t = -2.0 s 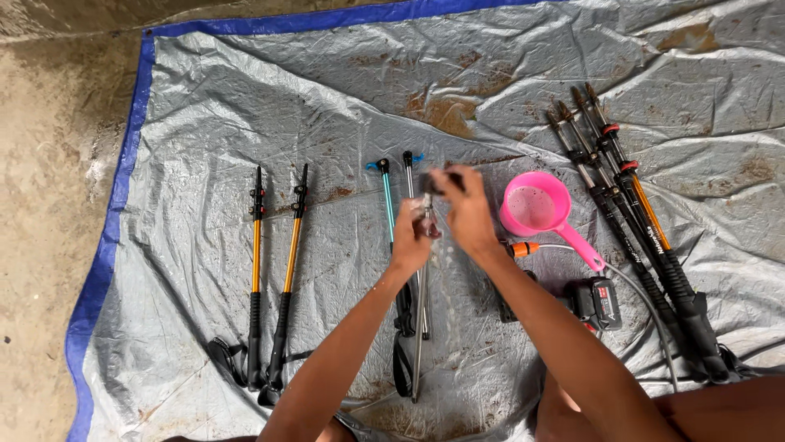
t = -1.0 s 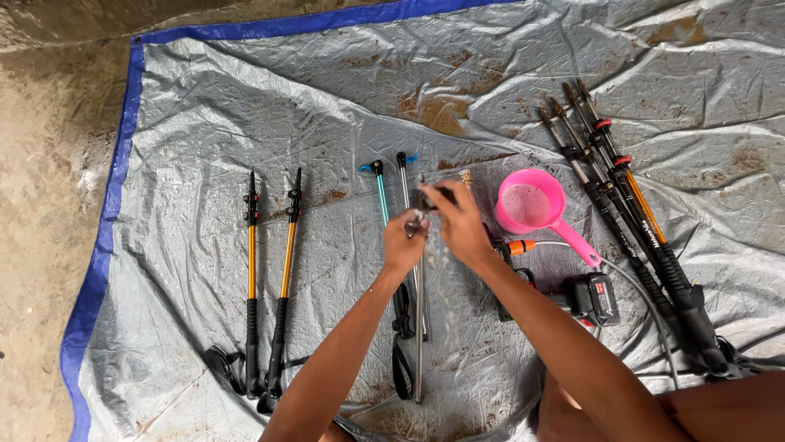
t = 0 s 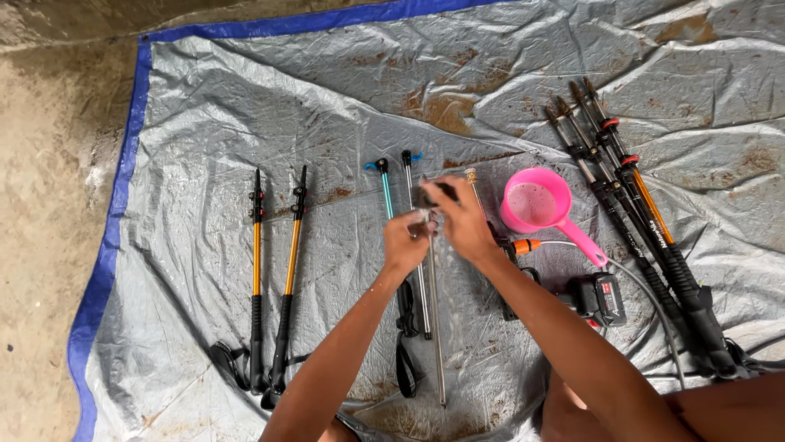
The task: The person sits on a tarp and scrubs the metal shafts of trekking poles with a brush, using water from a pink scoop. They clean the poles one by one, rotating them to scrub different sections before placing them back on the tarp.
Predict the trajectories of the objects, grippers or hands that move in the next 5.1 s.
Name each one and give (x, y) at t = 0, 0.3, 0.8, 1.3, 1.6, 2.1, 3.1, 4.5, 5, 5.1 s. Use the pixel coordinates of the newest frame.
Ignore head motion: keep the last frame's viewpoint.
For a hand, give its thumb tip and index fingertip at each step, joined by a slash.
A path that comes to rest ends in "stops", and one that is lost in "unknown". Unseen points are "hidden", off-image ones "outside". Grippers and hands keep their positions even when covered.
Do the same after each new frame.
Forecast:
dark scrub brush: (434, 194) (439, 181) (444, 181) (429, 200) (449, 178) (436, 192) (446, 183) (489, 186) (459, 197) (472, 191)
silver pole section with pointed tip: (434, 292) (436, 292) (434, 288) (440, 285) (443, 286) (430, 273) (398, 236) (385, 221) stops
left hand: (436, 223)/(433, 216) (438, 228)/(436, 221) (435, 224)/(436, 221) (428, 221)/(433, 224) (438, 224)/(446, 228) (434, 220)/(435, 202) (434, 206)/(438, 200) (436, 217)/(429, 216) stops
right hand: (446, 201)/(424, 184) (451, 189)/(426, 170) (450, 193)/(443, 167) (441, 207)/(423, 188) (464, 185)/(444, 162) (441, 200)/(427, 180) (431, 196)/(439, 164) (476, 193)/(485, 167) (447, 204)/(443, 181) (457, 199)/(456, 177)

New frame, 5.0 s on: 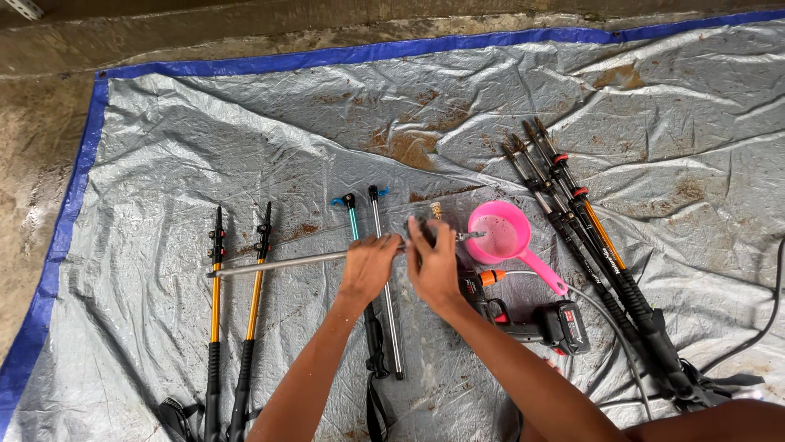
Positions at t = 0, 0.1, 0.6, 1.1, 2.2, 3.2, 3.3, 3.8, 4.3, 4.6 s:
dark scrub brush: (423, 235) (435, 228) (436, 231) (432, 230) (430, 230) (407, 241) (429, 229) (426, 231) (397, 239) (433, 225)
silver pole section with pointed tip: (347, 254) (349, 257) (344, 257) (349, 258) (380, 256) (405, 250) (398, 247) (395, 247) (393, 246) (380, 251)
left hand: (400, 249)/(395, 247) (398, 251)/(392, 250) (390, 250)/(391, 248) (392, 254)/(391, 252) (370, 264)/(364, 262) (388, 258)/(383, 256) (390, 253)/(382, 254) (379, 252)/(373, 259) (375, 247)/(368, 263) (373, 248)/(362, 265)
right hand: (411, 241)/(407, 219) (421, 236)/(419, 214) (421, 239)/(420, 215) (419, 239)/(417, 216) (421, 236)/(416, 212) (397, 253)/(392, 228) (416, 239)/(414, 211) (411, 239)/(408, 214) (388, 251)/(380, 227) (419, 231)/(416, 206)

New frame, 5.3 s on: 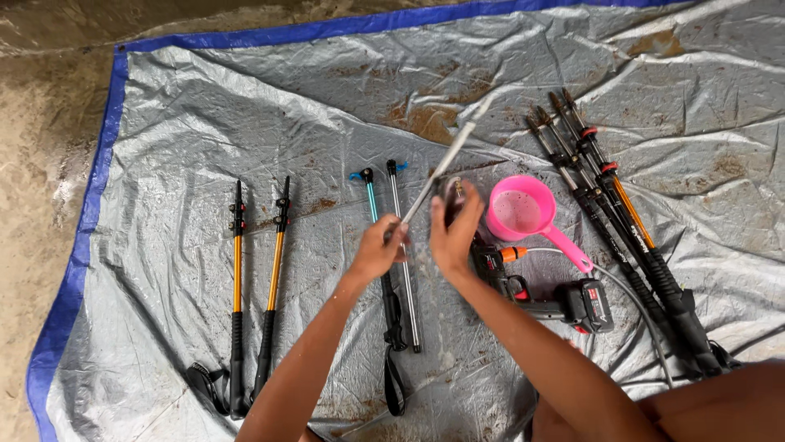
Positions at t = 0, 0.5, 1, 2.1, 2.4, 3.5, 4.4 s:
dark scrub brush: (450, 198) (421, 218) (429, 209) (417, 217) (487, 190) (489, 189) (494, 188)
silver pole section with pointed tip: (429, 187) (400, 201) (393, 225) (399, 231) (390, 234) (379, 227) (382, 233)
left hand: (403, 226)/(404, 232) (409, 231)/(399, 219) (395, 229)/(392, 227) (393, 235)/(387, 236) (399, 236)/(381, 244) (383, 226)/(373, 234) (390, 227)/(371, 250)
right hand: (436, 201)/(463, 182) (400, 234)/(415, 219) (423, 231)/(418, 195) (408, 226)/(399, 206) (475, 193)/(475, 173) (472, 190)/(470, 172) (479, 190)/(479, 173)

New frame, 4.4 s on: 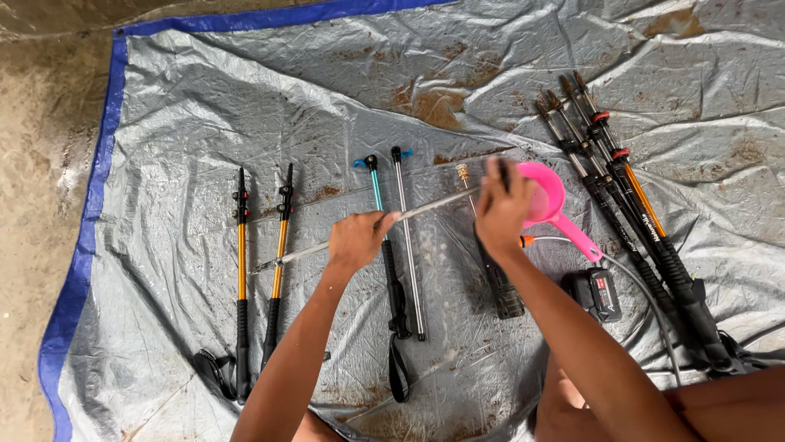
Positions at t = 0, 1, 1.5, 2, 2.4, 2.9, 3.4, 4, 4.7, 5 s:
dark scrub brush: (502, 174) (440, 198) (423, 211) (427, 209) (405, 213) (413, 208) (413, 219) (442, 194) (436, 198) (498, 175)
silver pole section with pointed tip: (386, 221) (393, 221) (394, 221) (384, 206) (362, 197) (406, 185) (395, 213) (403, 216) (399, 216) (393, 216)
left hand: (395, 215)/(375, 238) (404, 220)/(399, 221) (399, 225)/(401, 216) (386, 206)/(384, 200) (379, 204)/(389, 202) (396, 217)/(402, 210) (390, 227)/(390, 226) (392, 233)/(392, 232) (392, 223)/(387, 226) (383, 225)/(377, 229)
right hand: (486, 177)/(486, 158) (430, 208)/(423, 181) (414, 222)/(410, 199) (418, 219)/(413, 191) (403, 219)/(396, 191) (405, 225)/(392, 200) (406, 232)/(392, 215) (429, 204)/(423, 181) (426, 210)/(419, 186) (485, 181)/(485, 162)

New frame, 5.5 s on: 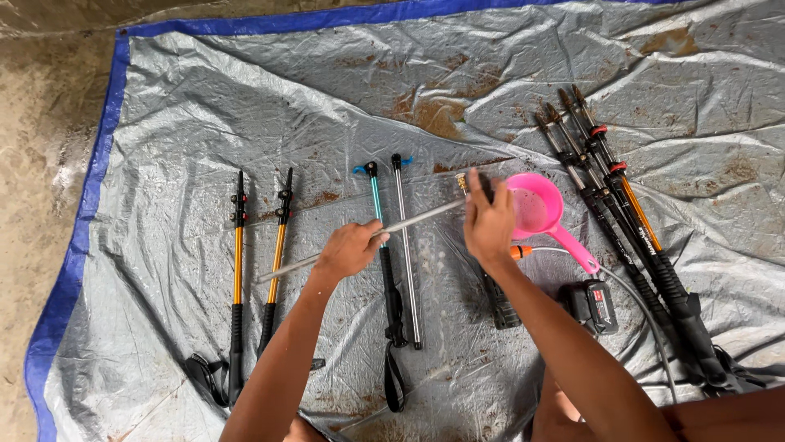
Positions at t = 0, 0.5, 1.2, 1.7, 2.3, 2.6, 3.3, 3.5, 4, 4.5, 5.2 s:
dark scrub brush: (482, 188) (493, 183) (498, 186) (485, 186) (485, 179) (494, 192) (420, 220) (429, 238) (438, 243) (438, 241) (517, 212)
silver pole section with pointed tip: (392, 228) (388, 231) (386, 234) (389, 231) (383, 231) (372, 229) (402, 238) (412, 238) (438, 258) (432, 257) (431, 264)
silver pole section with blue clamp: (406, 252) (406, 252) (406, 252) (406, 252) (406, 252) (406, 252) (406, 252) (406, 252) (406, 252) (409, 250) (414, 278)
left hand: (385, 235)/(375, 239) (387, 237)/(370, 243) (386, 233)/(366, 252) (386, 235)/(376, 239) (385, 236)/(380, 235) (375, 238)/(371, 239) (409, 221)/(397, 216) (413, 244)/(416, 241) (431, 260)/(425, 238) (426, 252)/(394, 229) (429, 270)/(415, 240)
right hand: (472, 194)/(469, 172) (482, 191)/(484, 166) (487, 191)/(486, 168) (473, 191)/(472, 169) (478, 188)/(472, 163) (483, 200)/(480, 181) (402, 223)/(416, 207) (411, 233)/(434, 224) (434, 248)/(444, 234) (427, 246)/(445, 235) (522, 223)/(531, 214)

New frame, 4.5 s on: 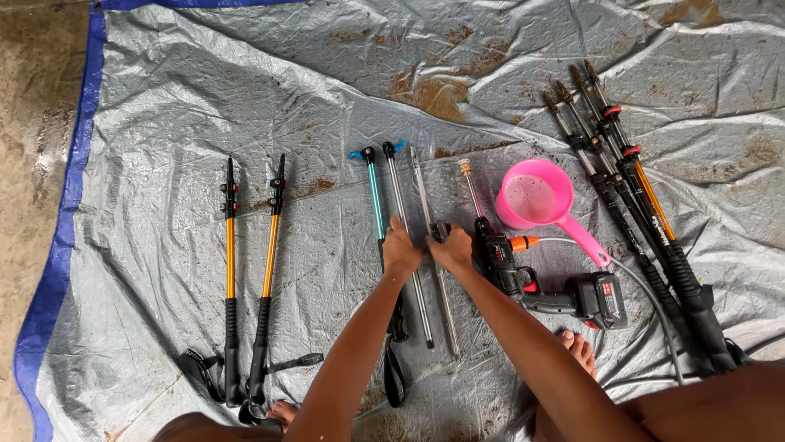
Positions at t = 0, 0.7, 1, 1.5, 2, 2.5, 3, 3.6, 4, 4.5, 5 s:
dark scrub brush: (439, 232) (522, 201) (516, 200) (516, 196) (517, 190) (496, 159) (392, 167) (454, 159) (428, 162) (410, 167) (429, 156)
silver pole section with blue clamp: (408, 244) (413, 278) (418, 294) (417, 265) (424, 255) (412, 264) (416, 296) (430, 282) (428, 304) (422, 309) (415, 316)
left hand: (427, 243)/(393, 219) (429, 265)/(415, 232) (420, 247)/(428, 253) (407, 219)/(416, 222) (409, 200)/(411, 188) (407, 190)/(413, 184) (416, 193)/(421, 187) (426, 180)/(432, 185) (427, 183)/(437, 188) (426, 185)/(432, 194) (425, 193)/(435, 197)
right hand: (428, 237)/(447, 225) (528, 213)/(537, 202) (514, 206)/(512, 197) (512, 203)/(513, 195) (516, 198)/(519, 193) (487, 158)/(498, 161) (393, 182)/(384, 155) (452, 168)/(442, 144) (444, 166)/(426, 144) (417, 171)/(403, 154) (440, 162)/(424, 139)

